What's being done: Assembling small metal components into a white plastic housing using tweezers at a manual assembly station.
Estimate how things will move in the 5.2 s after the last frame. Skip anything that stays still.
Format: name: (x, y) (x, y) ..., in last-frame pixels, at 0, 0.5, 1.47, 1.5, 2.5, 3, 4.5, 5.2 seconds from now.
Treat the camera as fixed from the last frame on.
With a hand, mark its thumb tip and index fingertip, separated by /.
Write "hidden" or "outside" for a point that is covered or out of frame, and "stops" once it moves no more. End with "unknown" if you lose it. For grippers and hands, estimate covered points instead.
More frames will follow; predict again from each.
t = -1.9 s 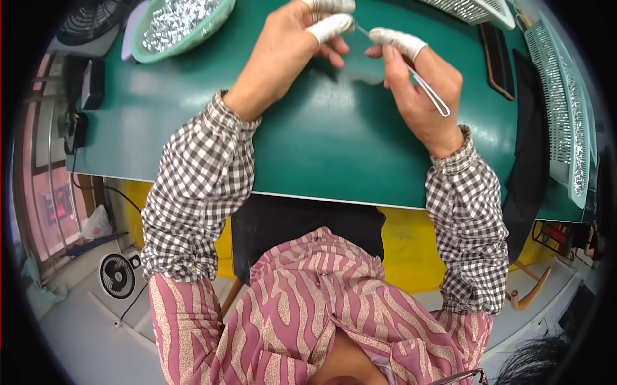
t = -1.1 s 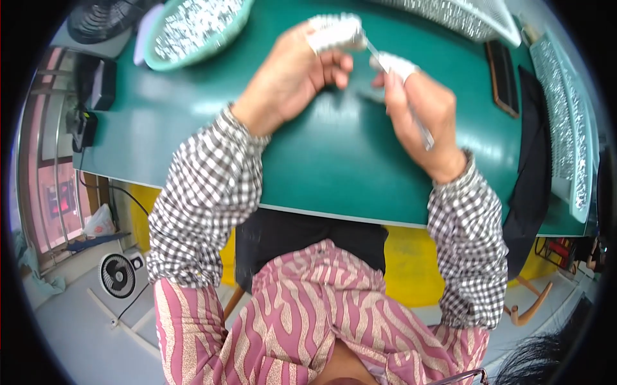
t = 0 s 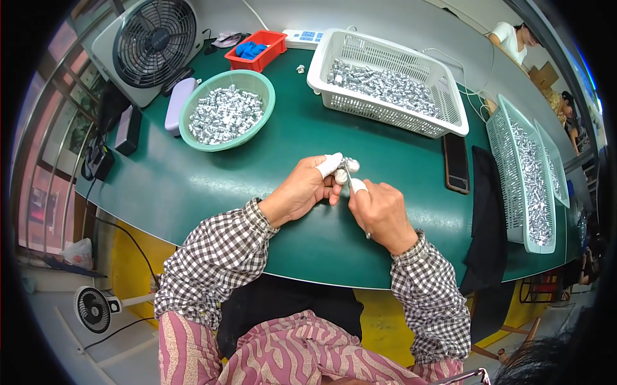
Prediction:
thin metal tweezer-like tool: (356, 199) (378, 181) (381, 183) (380, 180) (357, 196) (378, 182) (345, 192) (341, 186)
small silver metal component: (344, 163) (348, 164) (351, 162) (350, 160) (345, 159) (347, 160) (320, 149) (319, 153)
left hand: (336, 155)/(354, 166) (341, 160)/(355, 173) (344, 161)/(363, 168) (343, 161)/(362, 167) (338, 157)/(355, 161) (340, 157)/(356, 161) (317, 148)/(333, 148) (312, 150)/(328, 149)
right hand: (355, 193)/(362, 199) (356, 178)/(353, 191) (354, 189)/(359, 197) (354, 188)/(359, 195) (358, 184)/(361, 195) (357, 184)/(363, 192) (343, 183)/(352, 192) (338, 183)/(343, 189)

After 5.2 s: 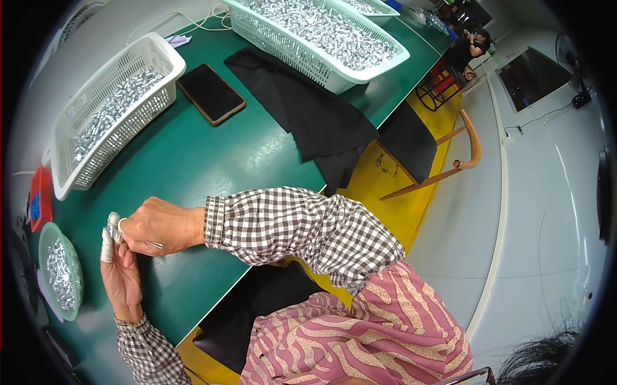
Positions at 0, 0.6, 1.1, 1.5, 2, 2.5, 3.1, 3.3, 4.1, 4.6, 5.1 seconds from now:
thin metal tweezer-like tool: (138, 239) (136, 243) (139, 245) (139, 246) (136, 246) (139, 248) (137, 212) (140, 201) (144, 223) (143, 188) (142, 216)
small silver metal component: (112, 230) (107, 232) (111, 231) (111, 233) (104, 233) (111, 236) (118, 225) (127, 226) (122, 227) (133, 229) (132, 226)
left hand: (105, 235)/(115, 218) (100, 233)/(110, 219) (101, 232)/(113, 220) (103, 235)/(114, 222) (99, 234)/(109, 220) (102, 239)/(113, 224) (106, 236)/(116, 223) (116, 229)/(129, 222) (115, 230)/(125, 213) (125, 232)/(136, 222) (125, 231)/(137, 221)
right hand: (133, 241)/(142, 238) (137, 243)/(145, 235) (138, 246)/(147, 238) (138, 247)/(145, 240) (136, 246)/(147, 239) (133, 246)/(143, 238) (123, 216)/(110, 203) (131, 212)/(118, 202) (133, 237)/(127, 227) (134, 215)/(137, 216) (128, 222)/(131, 221)

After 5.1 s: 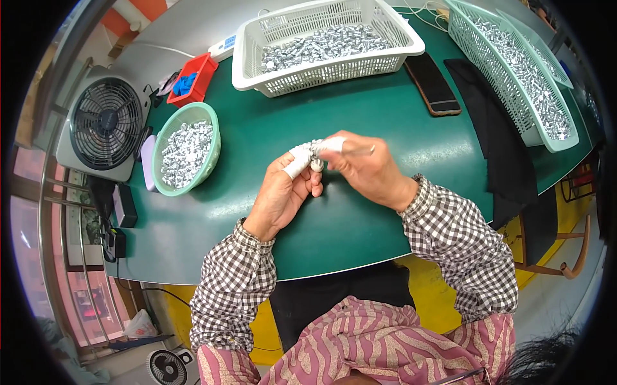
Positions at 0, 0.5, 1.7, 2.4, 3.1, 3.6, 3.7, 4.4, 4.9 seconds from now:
thin metal tweezer-like tool: (343, 151) (350, 138) (358, 122) (358, 129) (352, 135) (352, 138) (352, 139) (350, 143) (350, 145)
small silver metal component: (314, 153) (315, 154) hidden (283, 142) (288, 143) stops
left hand: (305, 153)/(321, 151) (306, 153)/(323, 151) (282, 155)/(272, 150) (276, 139)/(291, 137) (279, 142)/(294, 139) stops
right hand: (328, 148)/(324, 149) (331, 141)/(330, 150) (342, 125)/(342, 141) (343, 128)/(341, 148) (338, 136)/(340, 154) (337, 140)/(339, 156) (337, 139)/(338, 155) (335, 145)/(335, 156) (333, 149)/(332, 158)

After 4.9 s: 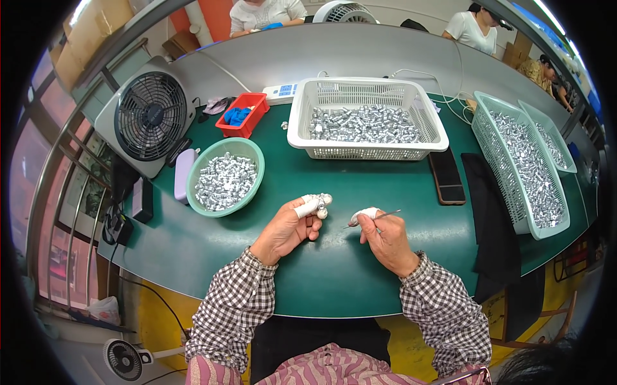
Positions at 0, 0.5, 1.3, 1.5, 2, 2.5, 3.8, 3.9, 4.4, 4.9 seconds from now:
thin metal tweezer-like tool: (372, 218) (382, 229) (363, 233) (375, 213) (372, 214) (388, 197) (381, 203) (385, 200) (386, 182) (390, 177)
small silver metal component: (321, 204) (325, 207) (334, 214) (337, 213) (337, 218) hidden hidden hidden hidden hidden
left hand: (315, 201)/(327, 203) (320, 205)/(333, 205) (328, 212)/(339, 214) (332, 212)/(342, 214) (334, 218)/(343, 219) (309, 194)/(306, 188) (344, 141)/(342, 132) (352, 136)/(349, 129) (276, 135)/(276, 129) (213, 171)/(215, 162)
right hand: (359, 219)/(355, 225) (361, 225)/(356, 217) (350, 227)/(346, 220) (358, 217)/(350, 216) (360, 215)/(352, 220) (377, 196)/(367, 206) (368, 202)/(363, 211) (375, 199)/(368, 208) (380, 181)/(373, 192) (385, 177)/(379, 188)

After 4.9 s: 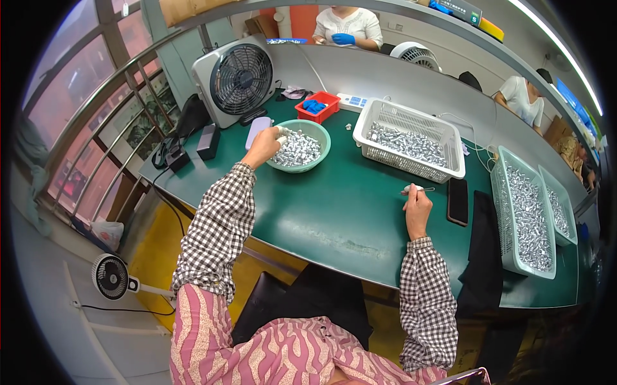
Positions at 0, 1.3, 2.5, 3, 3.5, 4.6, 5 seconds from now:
thin metal tweezer-like tool: (416, 190) (419, 184) (396, 217) (392, 211) (390, 215) (371, 216) (391, 207)
left hand: (286, 140)/(288, 135) (322, 141)/(323, 142) (365, 192)/(373, 191) (361, 189)/(373, 189) (362, 193)/(374, 193) (363, 190)/(373, 203) (366, 188)/(378, 197)
right hand: (413, 188)/(406, 196) (411, 183)/(408, 191) (386, 204)/(384, 199) (386, 206)/(382, 201) (381, 207)/(379, 201) (371, 214)/(377, 217) (372, 207)/(372, 213)

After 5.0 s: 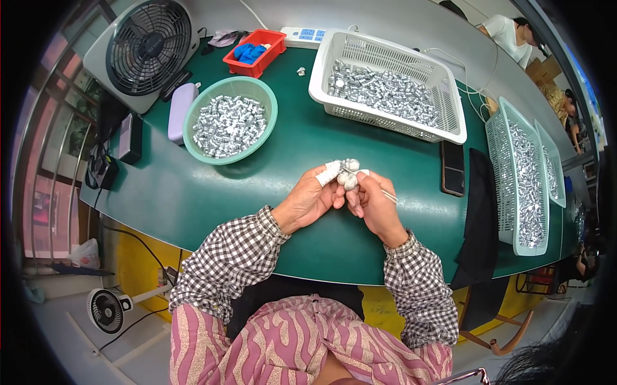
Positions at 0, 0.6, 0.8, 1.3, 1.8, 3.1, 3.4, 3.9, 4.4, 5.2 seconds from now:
thin metal tweezer-like tool: (371, 186) (354, 203) (365, 197) (363, 201) (344, 200) (372, 183) (393, 173) (383, 189) (370, 195) (371, 191)
left hand: (336, 163)/(353, 172) (335, 167)/(350, 173) (332, 166)/(348, 170) (331, 165)/(348, 170) (329, 163)/(344, 169) (334, 167)/(349, 171) (328, 155)/(342, 157) (325, 160)/(340, 159) (331, 166)/(346, 166) (337, 171)/(347, 174)
right hand: (346, 188)/(347, 195) (344, 192)/(348, 194) (341, 197)/(350, 201) (345, 192)/(347, 201) (343, 193)/(353, 203) (364, 181)/(352, 178) (394, 175)/(382, 167) (373, 186)/(365, 175) (357, 190)/(354, 179) (358, 187)/(356, 180)

